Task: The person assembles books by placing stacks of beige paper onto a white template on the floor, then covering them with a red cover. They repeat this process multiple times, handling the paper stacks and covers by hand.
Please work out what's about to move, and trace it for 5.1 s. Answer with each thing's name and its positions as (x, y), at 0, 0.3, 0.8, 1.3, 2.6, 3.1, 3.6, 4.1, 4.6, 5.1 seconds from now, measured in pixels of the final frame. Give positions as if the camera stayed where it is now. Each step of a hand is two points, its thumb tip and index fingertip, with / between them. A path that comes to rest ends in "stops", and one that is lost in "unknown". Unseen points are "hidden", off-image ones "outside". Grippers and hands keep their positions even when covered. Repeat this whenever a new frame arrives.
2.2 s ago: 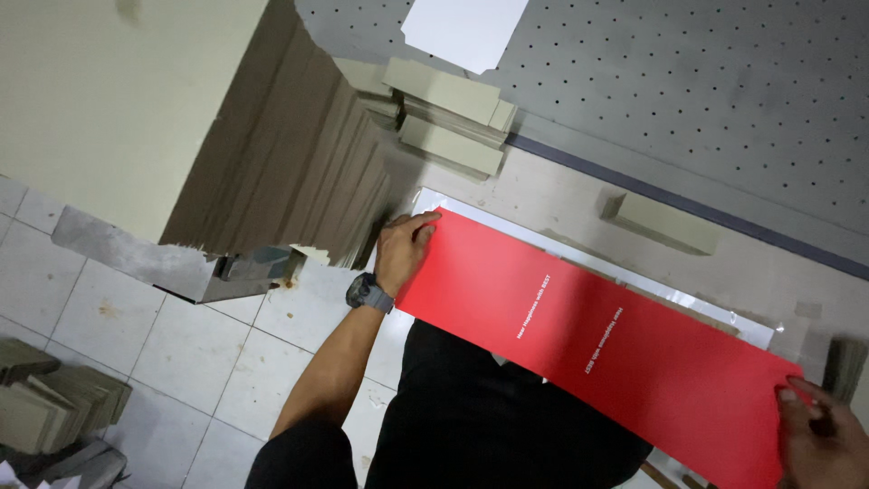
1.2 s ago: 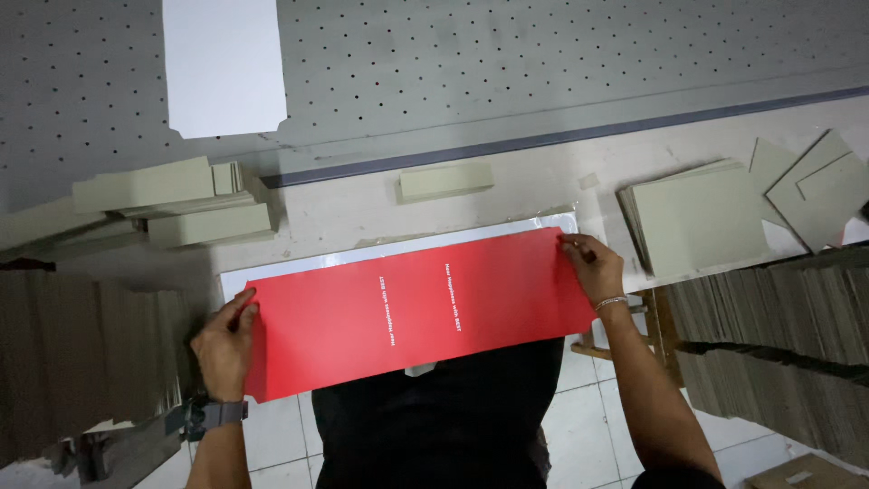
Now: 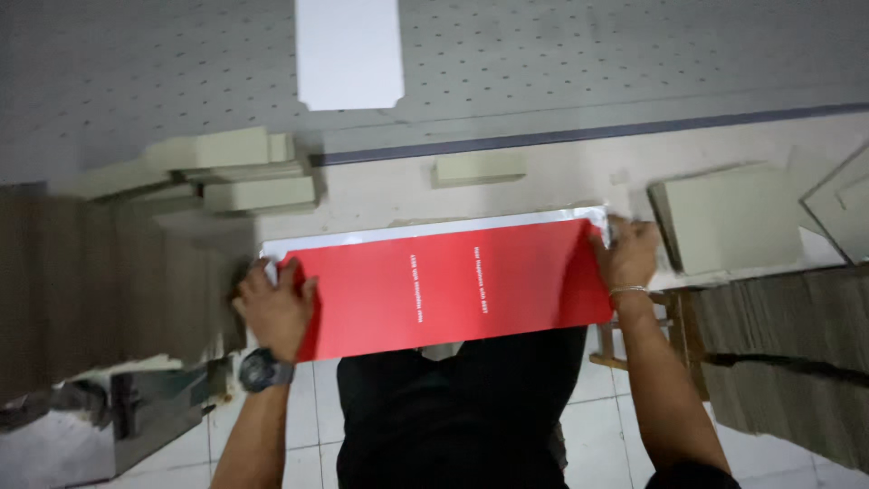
red cover sheet with white back: (449, 285) (449, 283) (446, 285) (450, 285) (451, 287) (481, 168) (352, 34) (528, 62) stops
narrow beige spine strip: hidden hidden hidden hidden hidden hidden hidden hidden (528, 141) (558, 263)
left hand: (313, 282)/(294, 263) (330, 280)/(296, 261) (329, 284)/(292, 262) (331, 283)/(293, 261) (319, 348)/(322, 320) (265, 168)/(215, 124) outside (297, 17)/(284, 28) (469, 174)/(457, 138) (468, 180)/(457, 158)
right hand: (593, 237)/(610, 221) (420, 266)/(435, 230) (508, 264)/(530, 229) (409, 281)/(428, 241) (601, 310)/(597, 296) (679, 152)/(695, 130) outside (486, 179)/(481, 142) (531, 173)/(545, 160) (555, 271)/(558, 269)

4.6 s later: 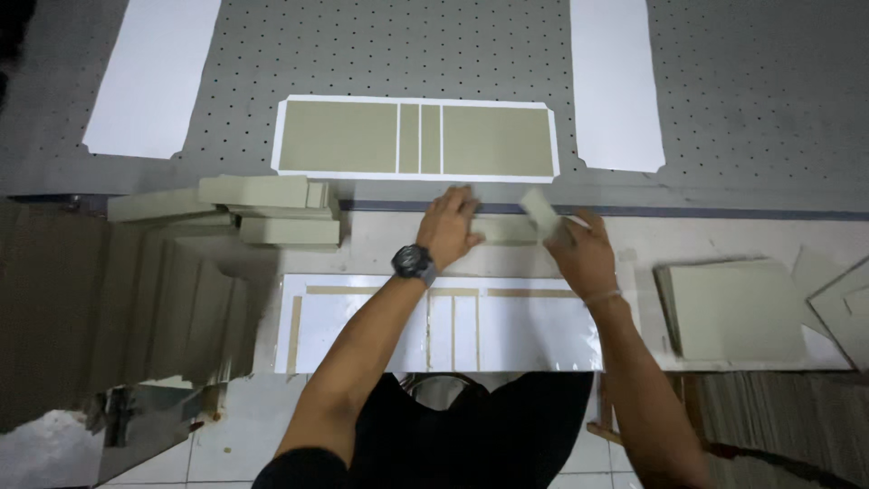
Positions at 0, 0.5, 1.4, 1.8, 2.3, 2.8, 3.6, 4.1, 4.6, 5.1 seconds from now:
narrow beige spine strip: (542, 215) (560, 331) (467, 340) (466, 338) (465, 337) (470, 330) stops
narrow beige spine strip: (502, 227) (501, 221) (438, 346) (442, 341) (442, 336) (459, 340) (442, 329) stops
beige cardboard panel: hidden hidden hidden hidden (737, 309) (737, 309) (767, 361) outside (585, 367) (544, 339)
beige cardboard panel: hidden hidden hidden hidden hidden hidden (769, 293) (759, 325) (470, 230) (320, 354)
left hand: (483, 236)/(476, 202) (482, 244)/(474, 222) (447, 391)/(432, 340) (441, 396)/(443, 328) (435, 391)/(443, 324) (484, 338)/(465, 301) (676, 310)/(691, 282) (672, 342)/(696, 317) (448, 318)/(436, 288) (359, 383)/(352, 400)
right hand: (542, 243)/(557, 232) (557, 339)/(560, 337) (462, 357)/(479, 326) (460, 350)/(469, 316) (458, 348)/(469, 314) (575, 352)/(604, 327) (752, 399)/(760, 377) outside (586, 403)/(588, 418) (550, 369)/(551, 377)

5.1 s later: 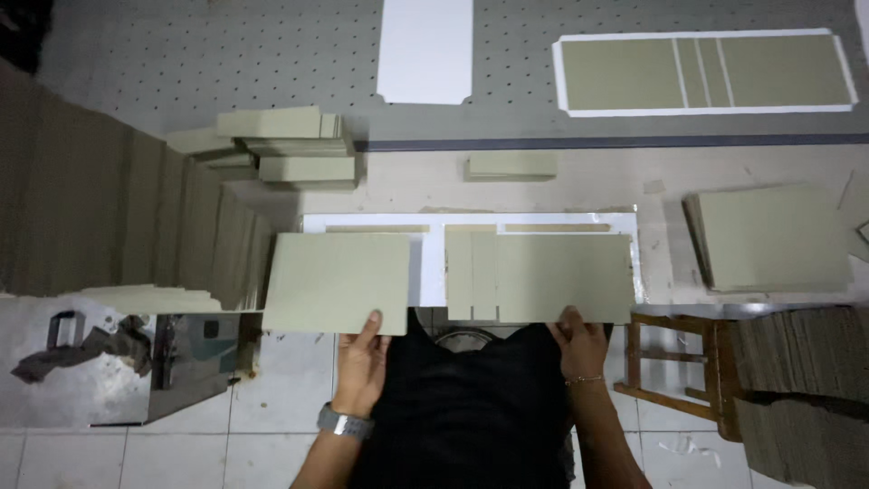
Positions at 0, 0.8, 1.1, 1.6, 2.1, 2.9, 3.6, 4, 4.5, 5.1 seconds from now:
red cover sheet with white back: (425, 48) (425, 48) (425, 48) (425, 48) (425, 48) outside outside (539, 97) (499, 148) (469, 252)
beige cardboard panel: (338, 283) (375, 279) (372, 278) (370, 273) (377, 263) (377, 263) (377, 263) (377, 263) (377, 263) hidden
left hand: (377, 315)/(371, 331) (422, 304)/(418, 305) (421, 300)/(420, 307) (420, 294)/(417, 307) (418, 336)/(400, 348) (583, 94)/(601, 64) (542, 62)/(571, 26) (361, 105)/(348, 76) (264, 152)/(230, 144) (332, 259)/(342, 223)
right hand: (571, 308)/(572, 318) (441, 294)/(452, 270) (424, 285)/(434, 245) (423, 283)/(433, 243) (530, 198)/(541, 172) (721, 64)/(689, 77) (622, 126)/(699, 84) (624, 126)/(625, 120) (752, 151)/(746, 151) (693, 234)/(702, 232)

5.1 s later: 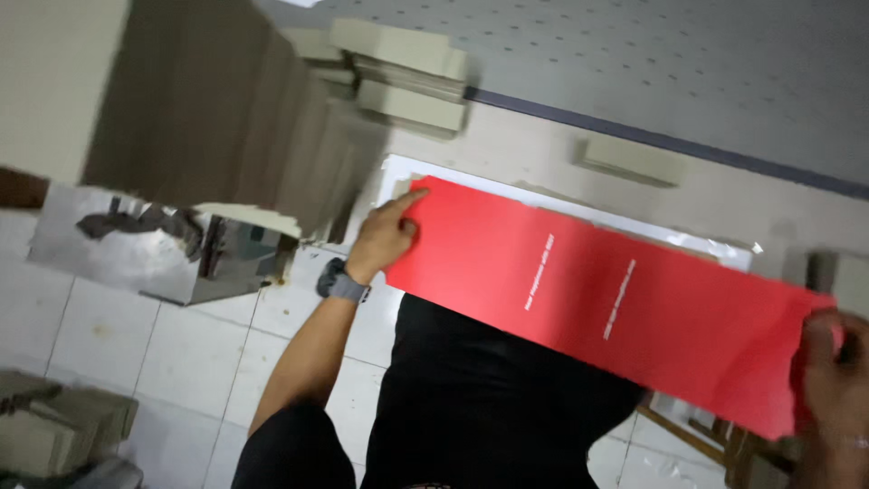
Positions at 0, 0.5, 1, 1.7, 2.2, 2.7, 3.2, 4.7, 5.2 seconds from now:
red cover sheet with white back: (584, 288) (551, 269) (553, 265) (595, 261) (588, 263) (572, 268) (577, 275) (573, 275) (684, 230)
left hand: (407, 224)/(427, 188) (399, 220)/(416, 185) (405, 222)/(420, 185) (408, 222)/(421, 188) (425, 213)/(414, 191) (446, 220)/(414, 186) (446, 218)/(417, 184) (404, 268)/(441, 242) (446, 174)/(449, 151)
right hand: (818, 321)/(826, 320) (781, 312)/(785, 308) (775, 315)/(783, 310) (718, 288)/(749, 297) (722, 281)/(798, 279) (453, 252)/(480, 214) (660, 289)/(711, 269) (689, 354)/(702, 326) (846, 313)/outside

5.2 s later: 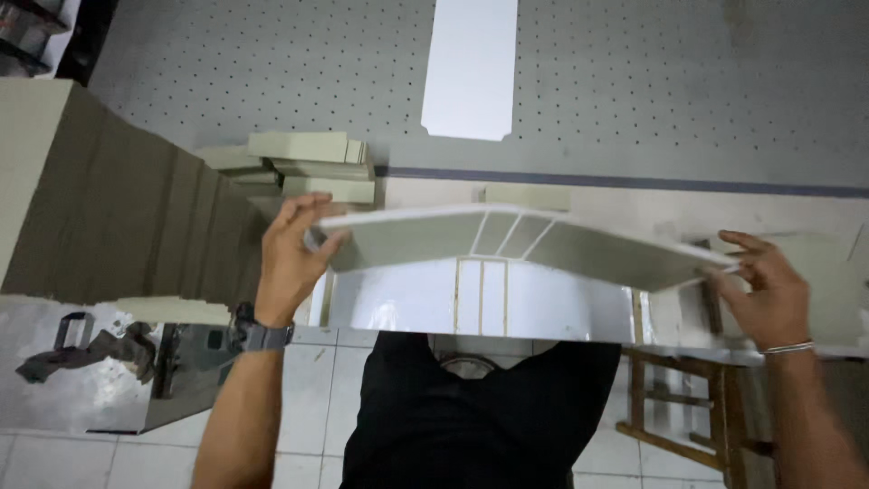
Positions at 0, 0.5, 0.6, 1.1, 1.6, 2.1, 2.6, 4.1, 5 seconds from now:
red cover sheet with white back: (509, 231) (523, 84) (490, 52) (336, 59) (361, 72) (398, 88) stops
narrow beige spine strip: (523, 236) (506, 45) (474, 6) (334, 8) (356, 16) (411, 48) (507, 102) stops
narrow beige spine strip: (494, 234) (472, 38) (445, 4) (318, 13) (340, 21) (394, 52) (490, 106) stops
beige cardboard panel: (625, 258) (649, 133) (601, 104) (422, 90) (435, 101) (474, 106) stops
beige cardboard panel: (401, 240) (403, 42) (376, 1) (256, 21) (286, 45) (323, 72) stops
narrow beige spine strip: hidden hidden hidden hidden (528, 196) (520, 200) (540, 182) (520, 275) (497, 299)
narrow beige spine strip: hidden hidden hidden hidden hidden hidden (521, 187) (464, 298) (471, 301)
left hand: (345, 236)/(342, 217) (364, 1)/outside outside (194, 6)/outside (232, 42)/(192, 4) (411, 50)/(406, 18) (508, 188)/(501, 172) (476, 313)/(453, 293) (468, 354)/(471, 300)
right hand: (707, 275)/(720, 264) (743, 135)/(763, 126) (695, 102)/(712, 92) (483, 69)/(489, 68) (506, 80)/(519, 68) (541, 218)/(540, 194) (561, 208)/(568, 187) (520, 288)/(535, 273) (490, 318)/(503, 296)

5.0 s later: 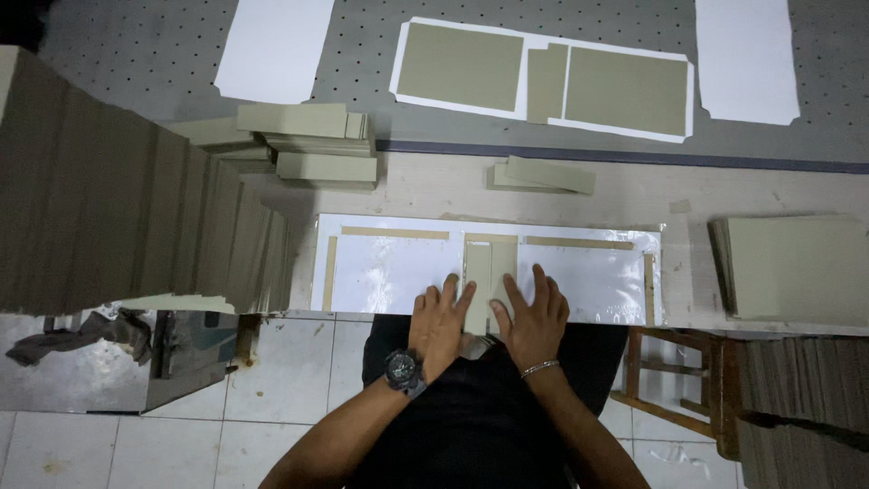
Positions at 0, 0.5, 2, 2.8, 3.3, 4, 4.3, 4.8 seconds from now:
beige cardboard panel: (801, 266) (801, 266) outside (828, 434) (598, 301) (584, 285) stops
beige cardboard panel: hidden hidden (836, 274) (830, 270) (458, 231) (391, 284) (394, 281) (391, 277)
left hand: (470, 337)/(474, 282) (478, 315)/(480, 283) (800, 292)/(816, 239) (774, 256)/(800, 267) (424, 275)/(462, 259) (368, 326)/(400, 317) (377, 323)/(403, 312) (383, 322)/(407, 302)
right hand: (493, 300)/(507, 278) (531, 294)/(535, 275) outside (784, 475)/(815, 458) (592, 334)/(566, 312) (574, 334)/(565, 297) (464, 306)/(466, 266) (446, 293)/(452, 255)

